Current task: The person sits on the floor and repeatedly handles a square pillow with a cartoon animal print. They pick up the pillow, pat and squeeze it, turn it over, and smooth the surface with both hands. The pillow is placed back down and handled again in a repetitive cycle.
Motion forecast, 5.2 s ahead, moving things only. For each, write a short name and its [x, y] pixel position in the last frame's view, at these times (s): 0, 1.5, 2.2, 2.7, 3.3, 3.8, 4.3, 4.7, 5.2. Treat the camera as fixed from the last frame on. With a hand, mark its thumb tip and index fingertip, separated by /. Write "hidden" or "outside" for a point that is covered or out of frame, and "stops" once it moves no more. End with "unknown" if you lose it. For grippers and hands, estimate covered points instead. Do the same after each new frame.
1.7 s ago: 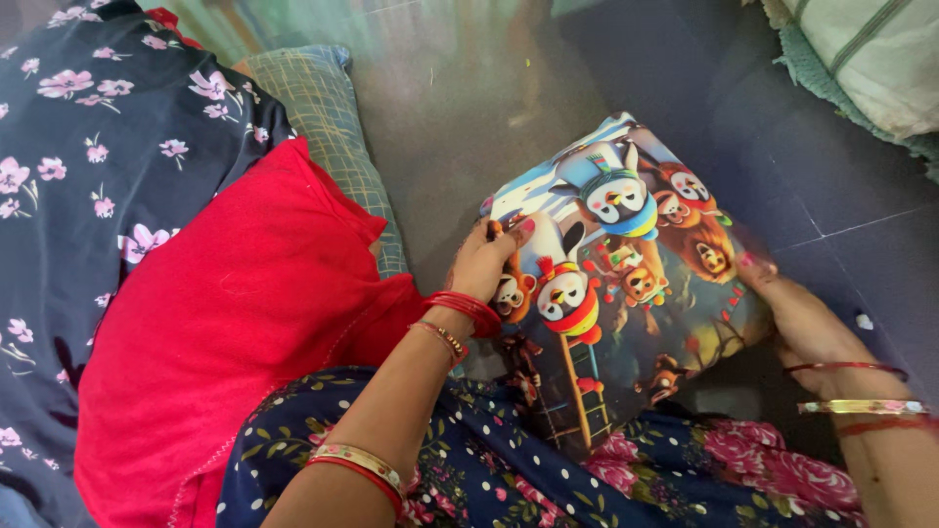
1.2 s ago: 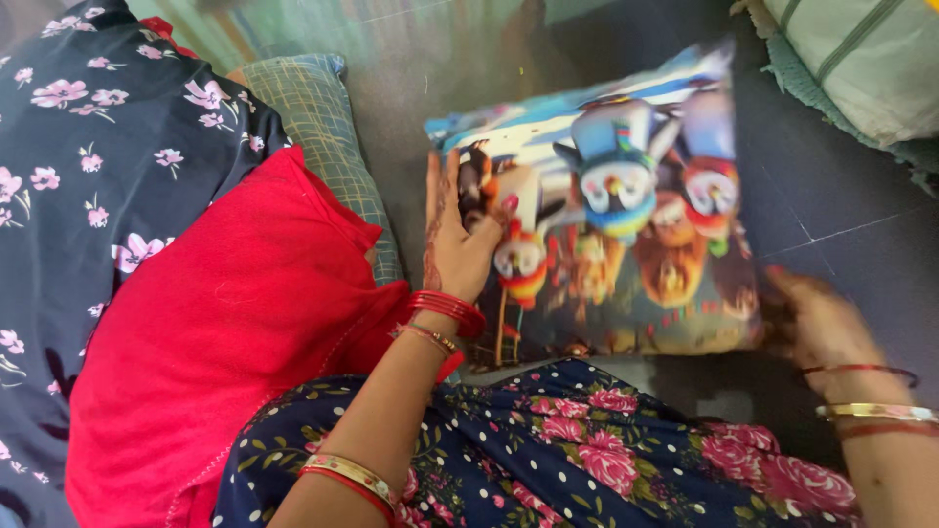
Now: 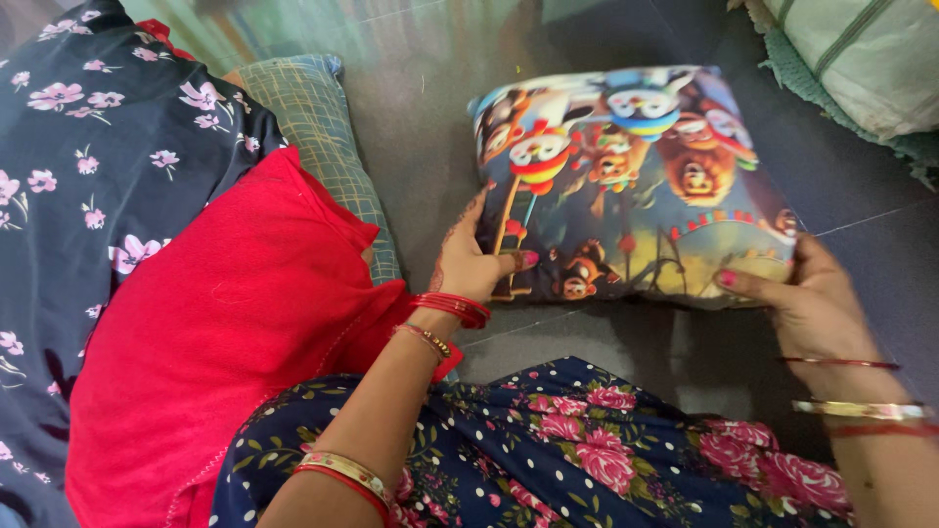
square pillow with cartoon animal print: [634, 183] [612, 209] [586, 213] [592, 215] [609, 207] [606, 164] [638, 156] [640, 174] [674, 156]
left hand: [528, 261]/[496, 185] [511, 221]/[452, 165] [512, 235]/[465, 228] [561, 287]/[505, 214] [492, 220]/[472, 220] [526, 212]/[517, 177] [602, 235]/[555, 183] [624, 258]/[594, 222] [612, 248]/[592, 212]
right hand: [726, 277]/[743, 235] [651, 298]/[663, 290] [701, 266]/[740, 225] [685, 276]/[679, 263] [699, 289]/[753, 229] [652, 294]/[694, 210] [720, 270]/[730, 200] [701, 273]/[711, 218] [767, 260]/[786, 233]

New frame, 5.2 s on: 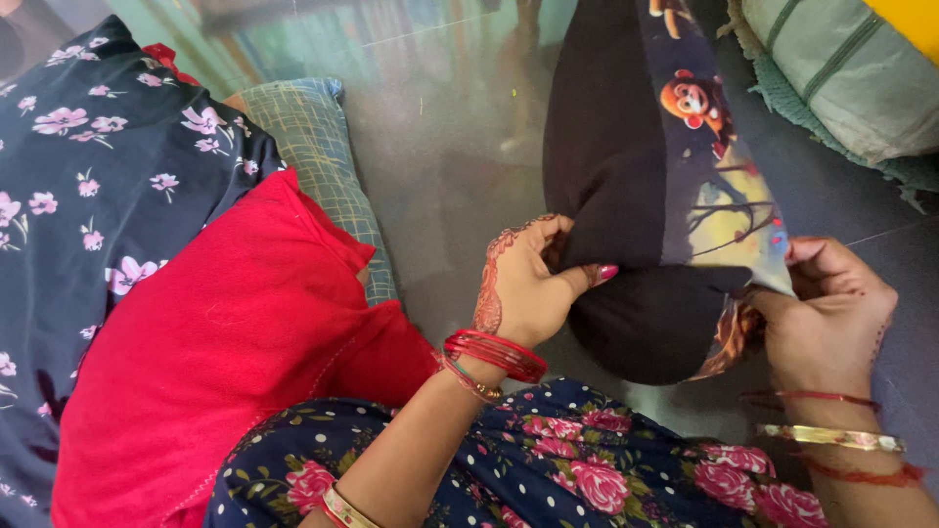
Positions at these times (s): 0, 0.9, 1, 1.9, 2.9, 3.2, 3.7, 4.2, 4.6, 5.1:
square pillow with cartoon animal print: [660, 188] [627, 266] [624, 287] [624, 215] [609, 216] [652, 191] [582, 246] [614, 268] [646, 252] [623, 180]
left hand: [603, 273]/[584, 239] [577, 309]/[551, 261] [571, 318]/[557, 275] [535, 280]/[546, 238] [551, 306]/[530, 283] [555, 282]/[546, 259] [545, 266]/[516, 207] [569, 309]/[546, 241] [566, 291]/[564, 250] [535, 280]/[538, 219]
right hand: [751, 286]/[767, 260] [674, 323]/[674, 258] [667, 331]/[666, 275] [698, 341]/[696, 273] [672, 305]/[681, 272] [742, 279]/[761, 277] [664, 363]/[668, 288] [647, 312]/[687, 268] [712, 284]/[734, 251] [679, 339]/[687, 277]

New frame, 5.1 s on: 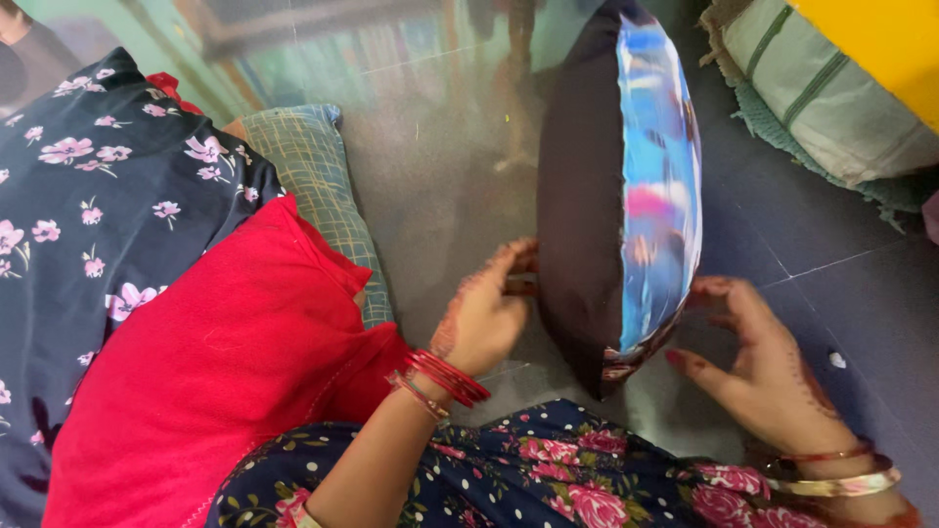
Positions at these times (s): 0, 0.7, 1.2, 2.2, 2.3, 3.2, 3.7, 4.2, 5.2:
square pillow with cartoon animal print: [619, 198] [604, 207] [624, 219] [594, 254] [591, 256] [583, 268] [585, 267] [601, 271] [654, 234]
left hand: [533, 297]/[536, 236] [580, 316]/[554, 257] [578, 316]/[558, 262] [559, 290]/[467, 251] [559, 296]/[467, 240] [574, 321]/[576, 250] [578, 329]/[574, 267] [524, 251]/[467, 220] [529, 216]/[515, 214]
right hand: [679, 356]/[685, 294] [641, 311]/[665, 277] [696, 299]/[724, 282] [587, 366]/[596, 290] [592, 359]/[599, 294] [614, 334]/[634, 261] [599, 343]/[612, 280] [693, 275]/[706, 274] [790, 250]/[820, 190]

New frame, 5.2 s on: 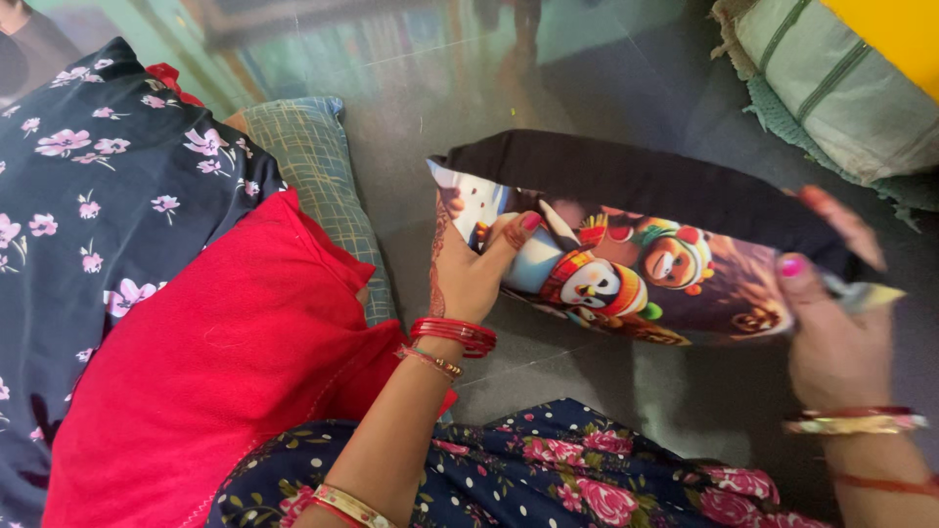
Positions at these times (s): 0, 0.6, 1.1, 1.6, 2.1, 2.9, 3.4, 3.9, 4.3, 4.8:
square pillow with cartoon animal print: [653, 242] [633, 262] [638, 310] [627, 275] [643, 266] [644, 304] [652, 224] [643, 216] [638, 220] [645, 232]
left hand: [530, 223]/[516, 221] [480, 208]/[407, 154] [581, 261]/[495, 180] [616, 306]/[500, 201] [597, 301]/[566, 181] [605, 319]/[552, 210] [541, 239]/[545, 195] [583, 274]/[563, 225] [578, 297]/[549, 238] [569, 297]/[560, 254]
right hand: [786, 258]/[815, 199] [893, 309]/[811, 228] [673, 331]/[705, 244] [674, 295]/[692, 272] [764, 264]/[743, 239] [668, 302]/[683, 277] [702, 316]/[712, 286] [716, 295]/[720, 247] [668, 315]/[690, 291] [685, 316]/[696, 285]

